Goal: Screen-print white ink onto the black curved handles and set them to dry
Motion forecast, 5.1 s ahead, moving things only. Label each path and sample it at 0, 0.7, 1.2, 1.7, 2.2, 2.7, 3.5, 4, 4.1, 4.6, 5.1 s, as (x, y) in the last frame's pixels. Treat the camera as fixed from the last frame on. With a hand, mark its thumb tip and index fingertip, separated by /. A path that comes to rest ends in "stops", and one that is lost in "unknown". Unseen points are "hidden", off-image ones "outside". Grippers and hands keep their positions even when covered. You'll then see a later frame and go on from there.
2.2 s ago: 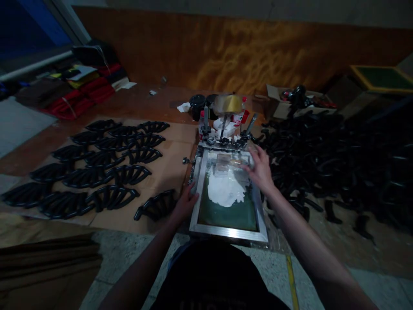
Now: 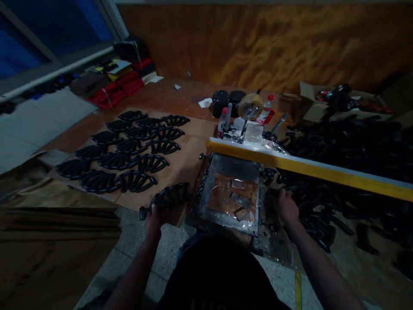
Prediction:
aluminium screen-printing frame: (271, 160) (272, 157) (240, 195) (239, 196) (240, 196) (274, 162) (264, 151) stops
small ink squeegee: (253, 134) (253, 134) (253, 134) (238, 196) (236, 180) (255, 134) stops
bunch of black curved handles: (169, 198) (169, 198) (169, 198) (169, 198) (169, 198) (169, 198) (168, 194) (166, 192) (165, 185) (147, 166) (153, 148)
black curved handle: (275, 194) (237, 192) hidden hidden hidden (241, 192) hidden hidden hidden hidden hidden
left hand: (172, 204)/(170, 200) (208, 146)/(214, 145) (213, 191)/(208, 180) (214, 192)/(210, 185) (214, 192)/(210, 183) (215, 140)/(222, 144) (187, 204)/(178, 195) (183, 196)/(174, 191) (178, 191)/(171, 188) (116, 186)/(140, 171) (127, 162)/(148, 151)
right hand: (273, 195)/(277, 192) (239, 198)/(232, 190) (256, 170)/(261, 154) (243, 201)/(237, 201) (238, 186)/(232, 176) (281, 175)/(279, 178) (245, 196)/(246, 194) (244, 196)/(244, 192) (236, 195)/(235, 192) (175, 195)/(162, 183) (173, 177)/(161, 163)

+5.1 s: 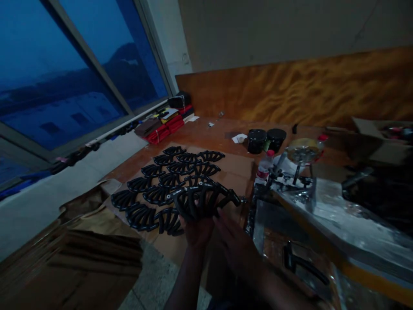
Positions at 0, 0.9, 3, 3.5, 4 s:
aluminium screen-printing frame: (352, 231) (352, 231) (352, 231) (352, 231) (336, 286)
bunch of black curved handles: (204, 199) (232, 159) (236, 164) stops
black curved handle: (303, 263) (303, 263) hidden hidden (234, 230)
left hand: (179, 213)/(199, 202) (236, 168)/(234, 165) unknown
right hand: (223, 236)/(212, 217) (221, 236)/(216, 225) (369, 246)/(359, 241) (335, 269)/(320, 253) (357, 267)/(355, 264)

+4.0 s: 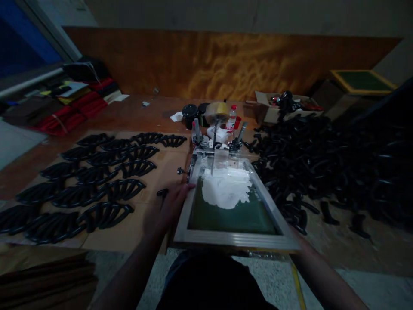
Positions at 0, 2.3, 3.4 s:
aluminium screen-printing frame: (229, 201) (232, 172) (230, 201)
left hand: (188, 185)/(194, 185) (154, 201)/(150, 206) (188, 194)/(193, 191)
right hand: (243, 186)/(245, 186) (261, 184)/(258, 179) (252, 179)/(251, 183)

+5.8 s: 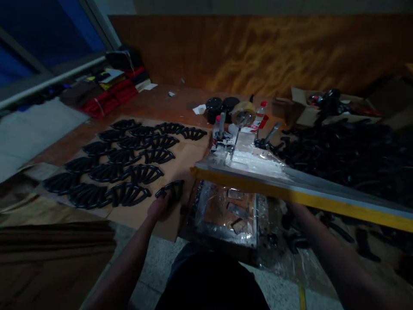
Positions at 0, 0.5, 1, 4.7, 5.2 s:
aluminium screen-printing frame: (277, 179) (276, 174) (251, 203) (238, 203) (238, 206)
small ink squeegee: (245, 143) (245, 143) (245, 143) (235, 210) (229, 178)
left hand: (169, 197)/(168, 197) (193, 160)/(197, 167) (205, 184)/(212, 187) (210, 204)/(208, 197) (208, 203)/(205, 193)

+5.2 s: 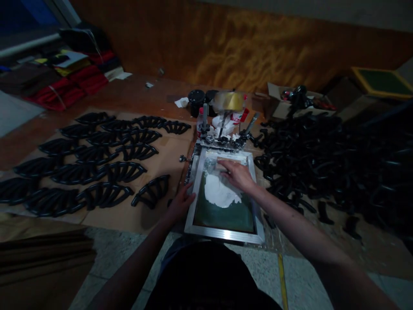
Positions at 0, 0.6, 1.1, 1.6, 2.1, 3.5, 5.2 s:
aluminium screen-printing frame: (225, 194) (252, 153) stops
small ink squeegee: (215, 167) (229, 132) stops
bunch of black curved handles: (152, 190) (152, 190) (152, 190) (148, 191) (146, 189) (157, 124) (174, 140)
black curved handle: hidden (220, 189) (169, 207) hidden hidden hidden hidden
left hand: (196, 193)/(192, 184) (196, 157)/(204, 162) (152, 206)/(157, 207) (144, 206)/(142, 209) (161, 194)/(157, 188) (147, 125)/(166, 128) unknown
right hand: (223, 175)/(218, 165) (228, 193)/(229, 190) (170, 201)/(170, 198) (161, 196)/(163, 187) (163, 191)/(164, 186) (167, 201)/(165, 192) unknown

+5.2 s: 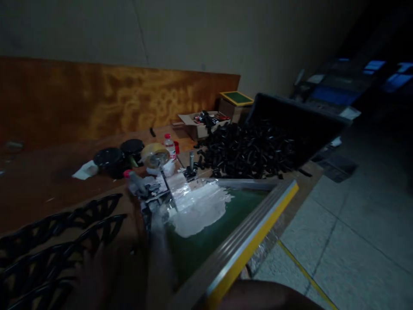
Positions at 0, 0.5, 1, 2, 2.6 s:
aluminium screen-printing frame: (216, 228) (216, 228) (216, 228) (219, 213) (228, 260)
black curved handle: hidden (254, 199) (244, 194) (202, 245) hidden

